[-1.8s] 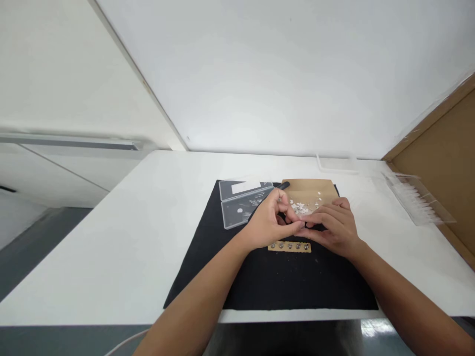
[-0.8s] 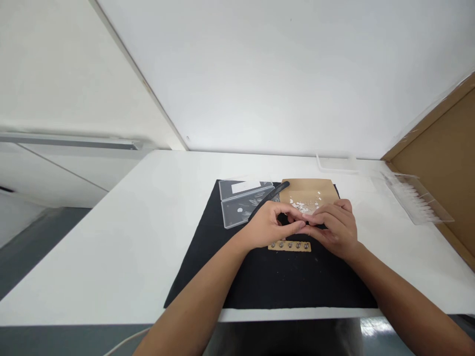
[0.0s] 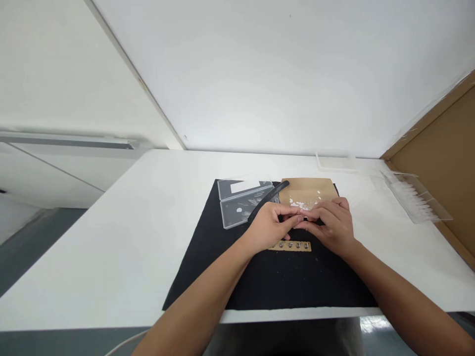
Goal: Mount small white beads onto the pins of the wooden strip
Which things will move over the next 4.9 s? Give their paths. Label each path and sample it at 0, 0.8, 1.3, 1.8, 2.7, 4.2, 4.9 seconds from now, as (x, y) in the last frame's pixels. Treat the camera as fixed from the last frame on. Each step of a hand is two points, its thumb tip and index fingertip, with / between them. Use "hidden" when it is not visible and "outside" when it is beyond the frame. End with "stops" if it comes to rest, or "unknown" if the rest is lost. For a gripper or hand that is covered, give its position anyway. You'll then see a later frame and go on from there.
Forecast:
clear artificial nail tip: (303, 218) (300, 218) (299, 218) (298, 220) (287, 229) (271, 243) (273, 244)
left hand: (306, 218)/(309, 215) (305, 221)/(300, 222) (303, 220)/(298, 214) (302, 224)/(290, 210) (281, 197)/(273, 201) (279, 195)/(273, 202) (278, 193)/(273, 201)
right hand: (300, 218)/(306, 216) (296, 222)/(303, 218) (296, 222)/(301, 218) (293, 227)/(296, 216) (283, 236)/(288, 225) (269, 253)/(277, 238) (275, 253)/(275, 250)

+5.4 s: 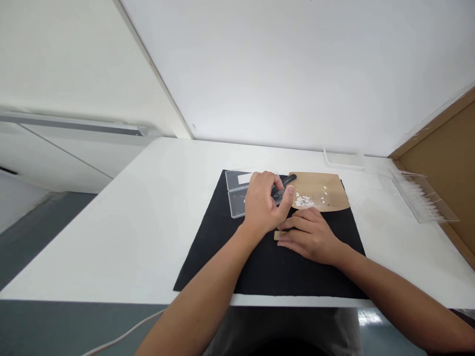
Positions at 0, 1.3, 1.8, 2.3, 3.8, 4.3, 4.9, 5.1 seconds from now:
black nail file: (278, 190) (278, 190) (278, 190) (278, 188) (294, 185) (309, 191) (311, 191) (313, 189)
left hand: (289, 186)/(283, 192) (260, 183)/(259, 185) (273, 191)/(268, 189) (279, 195)/(272, 197) (291, 193)/(288, 190) (299, 200)/(297, 200) (301, 201)/(297, 204) (301, 200)/(297, 206)
right hand: (282, 242)/(280, 238) (281, 236)/(287, 240) (281, 236)/(286, 241) (284, 234)/(286, 233) (313, 189)/(308, 186) (317, 198)/(315, 195) (318, 194)/(319, 197) (319, 191)/(321, 196)

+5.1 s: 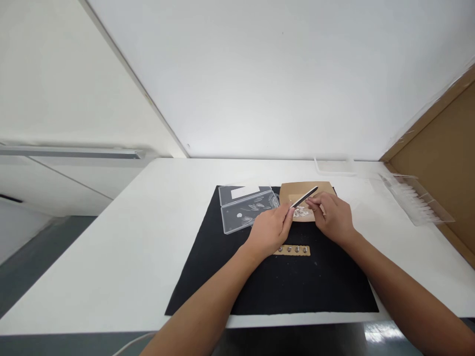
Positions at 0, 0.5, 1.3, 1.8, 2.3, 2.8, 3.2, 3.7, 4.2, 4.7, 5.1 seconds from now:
clear artificial nail tip: (307, 201) (300, 203) (308, 196) (301, 201) (299, 199) (299, 197) (299, 199) (299, 198) (295, 203) (295, 201) (297, 200)
left hand: (293, 211)/(290, 217) (293, 211)/(291, 217) (295, 210)/(295, 220) (295, 210)/(296, 218) (294, 209)/(294, 217) (293, 207)/(294, 217) (292, 207)/(293, 217) (292, 208)/(293, 215) (291, 206)/(293, 216) (292, 206)/(294, 215) (289, 204)/(291, 204)
right hand: (310, 202)/(312, 206) (303, 201)/(307, 208) (310, 197)/(314, 204) (305, 198)/(309, 205) stops

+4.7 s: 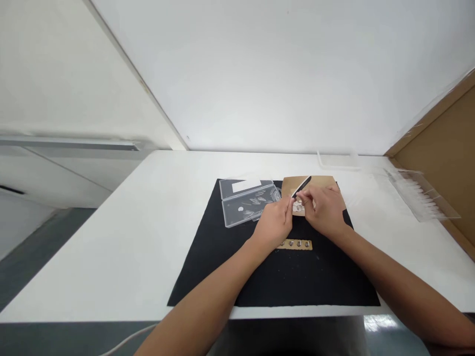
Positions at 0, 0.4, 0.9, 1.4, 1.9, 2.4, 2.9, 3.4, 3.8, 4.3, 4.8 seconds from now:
black nail file: (295, 193) (295, 189) (293, 186) (291, 183) (295, 187) (295, 188) (294, 188) (277, 180) (271, 178) stops
clear artificial nail tip: (297, 195) (299, 193) (300, 200) (302, 202) (304, 203) (304, 203) (303, 207) (296, 224) (283, 240) stops
left hand: (294, 200)/(296, 209) (291, 198)/(293, 198) (289, 202)/(301, 202) (301, 203)/(302, 200) (304, 204)/(304, 201) (304, 205)/(304, 205) (304, 206)/(303, 209) (285, 196)/(288, 202) (281, 195)/(281, 203) stops
right hand: (302, 188)/(306, 197) (303, 191)/(310, 199) (312, 204)/(310, 210) (309, 208)/(310, 215) (309, 208)/(311, 215) (308, 208)/(309, 214) (302, 208)/(305, 201) (290, 235)/(299, 218) (278, 255)/(285, 233) stops

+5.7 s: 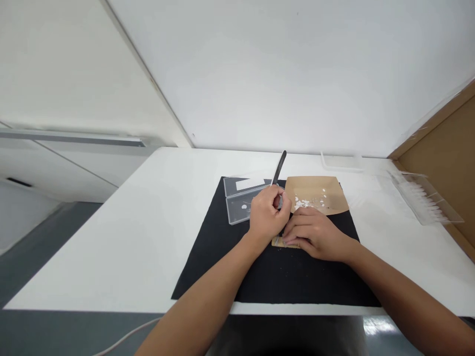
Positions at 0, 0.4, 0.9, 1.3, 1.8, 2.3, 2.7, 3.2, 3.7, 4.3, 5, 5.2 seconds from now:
black nail file: (275, 178) (275, 178) (257, 171) (240, 170) (232, 172) (228, 172) (241, 172) (243, 172) (250, 162) (289, 177) (294, 180) (294, 184)
clear artificial nail tip: hidden hidden hidden hidden hidden hidden hidden hidden (266, 176) (305, 197) (303, 196) (304, 201)
left hand: (284, 195)/(284, 203) (284, 195)/(284, 204) (268, 185)/(268, 194) (249, 183)/(248, 184) (245, 182)/(242, 182) (238, 181)/(240, 179) (251, 180)/(251, 179) (252, 182)/(252, 183) (264, 176)/(264, 176) (304, 199)/(304, 204) (297, 199)/(303, 193) (298, 203)/(305, 197)
right hand: (289, 239)/(286, 244) (290, 238)/(286, 244) (289, 239)/(291, 246) (288, 241)/(291, 247) (287, 243)/(291, 248) (286, 245)/(291, 249) (285, 246)/(291, 250) (287, 246)/(291, 249) (288, 251)/(290, 248) (308, 202)/(305, 198) (307, 201)/(309, 201) (305, 204)/(304, 201)

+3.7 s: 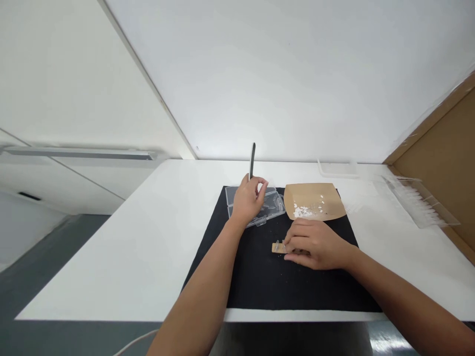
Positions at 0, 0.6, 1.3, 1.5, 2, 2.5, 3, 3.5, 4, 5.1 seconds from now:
black nail file: (251, 171) (287, 184) (292, 188) (292, 191) (295, 192) (296, 195) (306, 198) stops
clear artificial nail tip: (266, 184) (303, 203) (301, 203) (303, 207) (304, 210) (306, 207) (315, 198) (313, 197) (316, 195) (307, 204)
left hand: (264, 184)/(264, 184) (302, 205)/(302, 210) (295, 206)/(302, 200) (297, 209)/(304, 203) (300, 212)/(302, 208) (298, 211)/(304, 205) (302, 208)/(311, 198) (303, 208)/(311, 203) (304, 208)/(311, 208) (304, 208)/(307, 214)
right hand: (288, 257)/(291, 253) (306, 208)/(303, 204) (305, 207)/(307, 207) (303, 210)/(303, 207) (305, 217)/(304, 208) (310, 207)/(313, 212) (317, 201)/(318, 203) (315, 200)/(317, 204) (318, 196)/(321, 202) (310, 201)/(315, 207)

